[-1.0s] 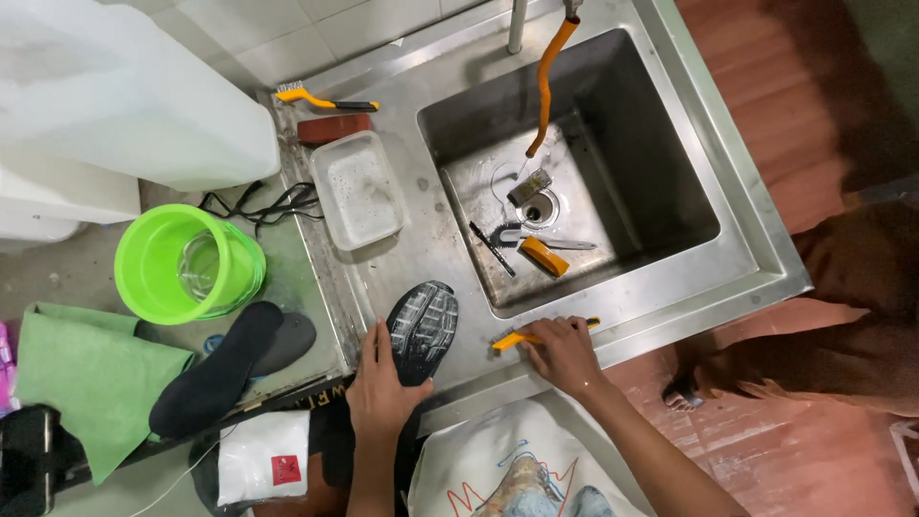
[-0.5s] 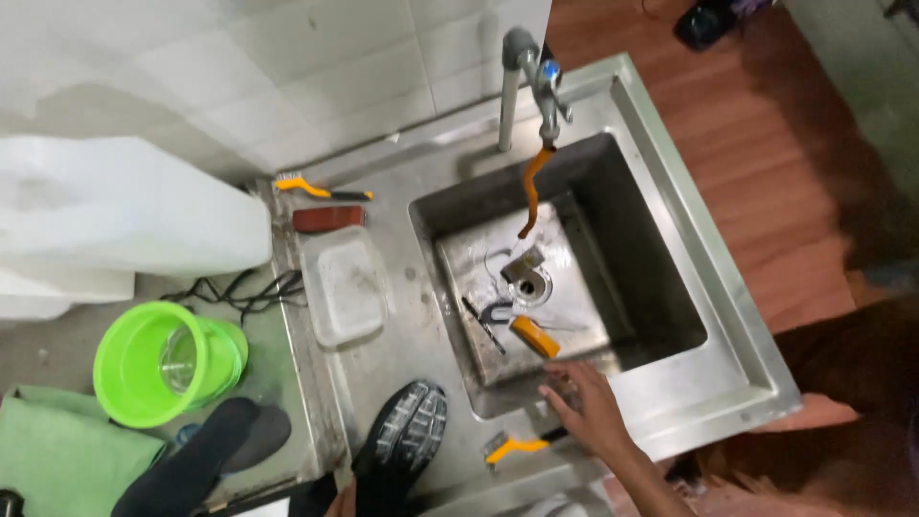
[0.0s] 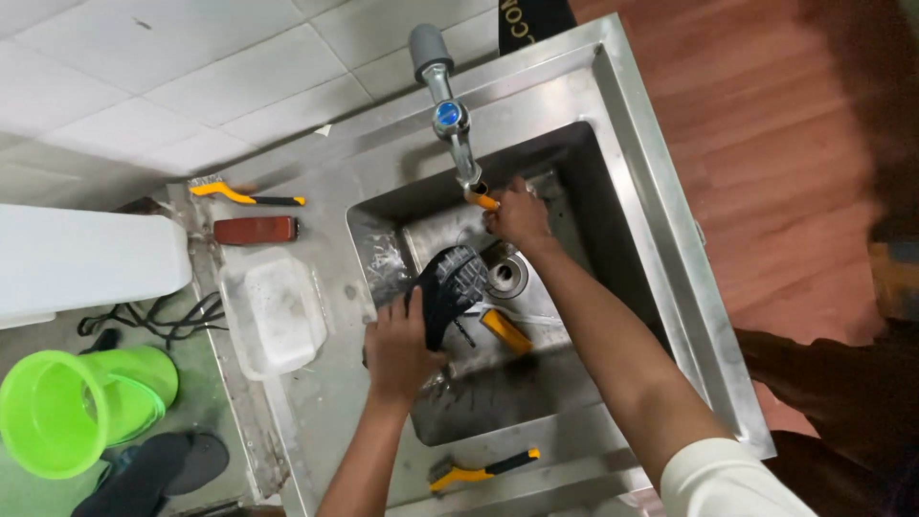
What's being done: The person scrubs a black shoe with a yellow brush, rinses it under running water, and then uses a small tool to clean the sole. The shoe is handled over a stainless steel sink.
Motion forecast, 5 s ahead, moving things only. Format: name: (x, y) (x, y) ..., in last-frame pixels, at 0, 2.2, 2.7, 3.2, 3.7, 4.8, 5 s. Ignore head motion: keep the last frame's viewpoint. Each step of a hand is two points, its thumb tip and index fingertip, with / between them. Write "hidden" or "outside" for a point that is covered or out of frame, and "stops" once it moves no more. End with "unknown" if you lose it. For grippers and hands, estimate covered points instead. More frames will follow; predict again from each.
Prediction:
black shoe: (438, 294) hidden (340, 501) (325, 501) stops
thin metal pick tool: hidden hidden hidden (368, 447) (358, 471) stops
right hand: (490, 220)/(489, 201) (501, 291)/(500, 287) (472, 399)/(436, 384) (385, 458)/(357, 440) (361, 475)/(342, 467) stops

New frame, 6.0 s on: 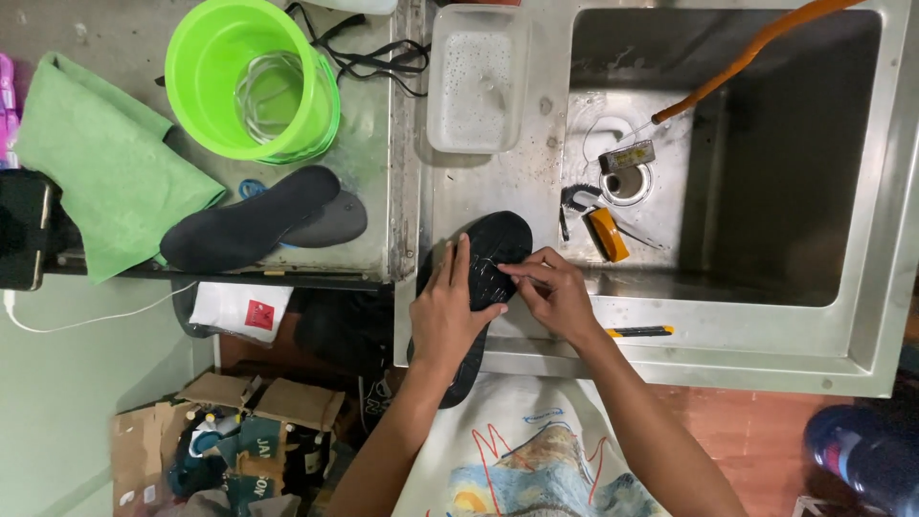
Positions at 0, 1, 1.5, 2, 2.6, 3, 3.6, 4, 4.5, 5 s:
thin metal pick tool: (511, 274) (505, 267) (504, 268) (502, 266) (497, 266) (502, 261) (499, 268) (500, 275) (494, 274) (491, 268)

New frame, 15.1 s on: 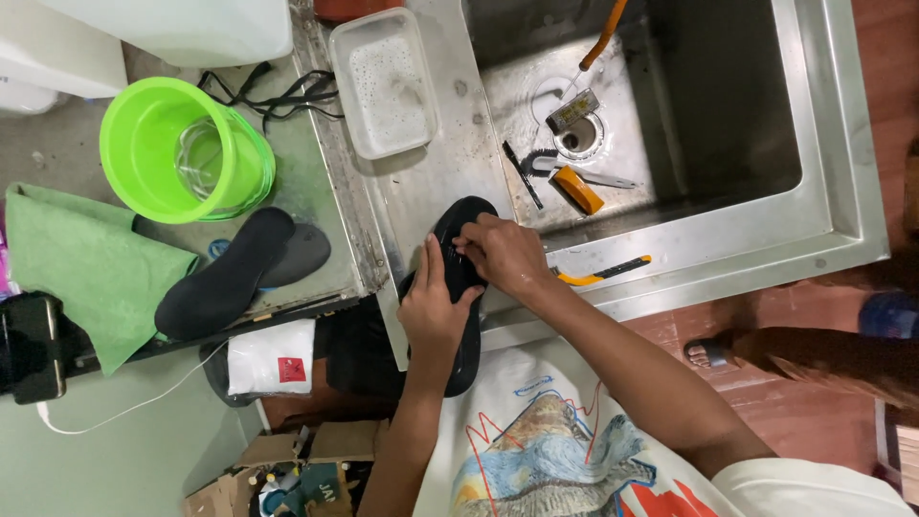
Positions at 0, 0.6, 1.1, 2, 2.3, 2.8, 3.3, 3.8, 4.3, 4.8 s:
thin metal pick tool: (459, 248) (457, 244) (459, 245) (544, 246) (500, 241) (495, 251) (487, 264) (482, 261) (485, 259) (480, 266)
left hand: (479, 293)/(430, 237) (478, 292)/(430, 237) (480, 291)/(430, 236) (482, 286)/(437, 234) (494, 282)/(470, 268) (474, 275)/(474, 274) (475, 279)/(463, 277) (475, 288)/(435, 237) (479, 294)/(443, 244) (478, 293)/(443, 246)
right hand: (467, 250)/(465, 251) (466, 244)/(467, 252) (466, 242)/(469, 248) (552, 203)/(551, 198) (523, 198)/(524, 197) (516, 264)/(519, 241) (503, 267)/(498, 264) (489, 269)/(480, 257) (487, 271)/(475, 257) (480, 274)/(471, 262)

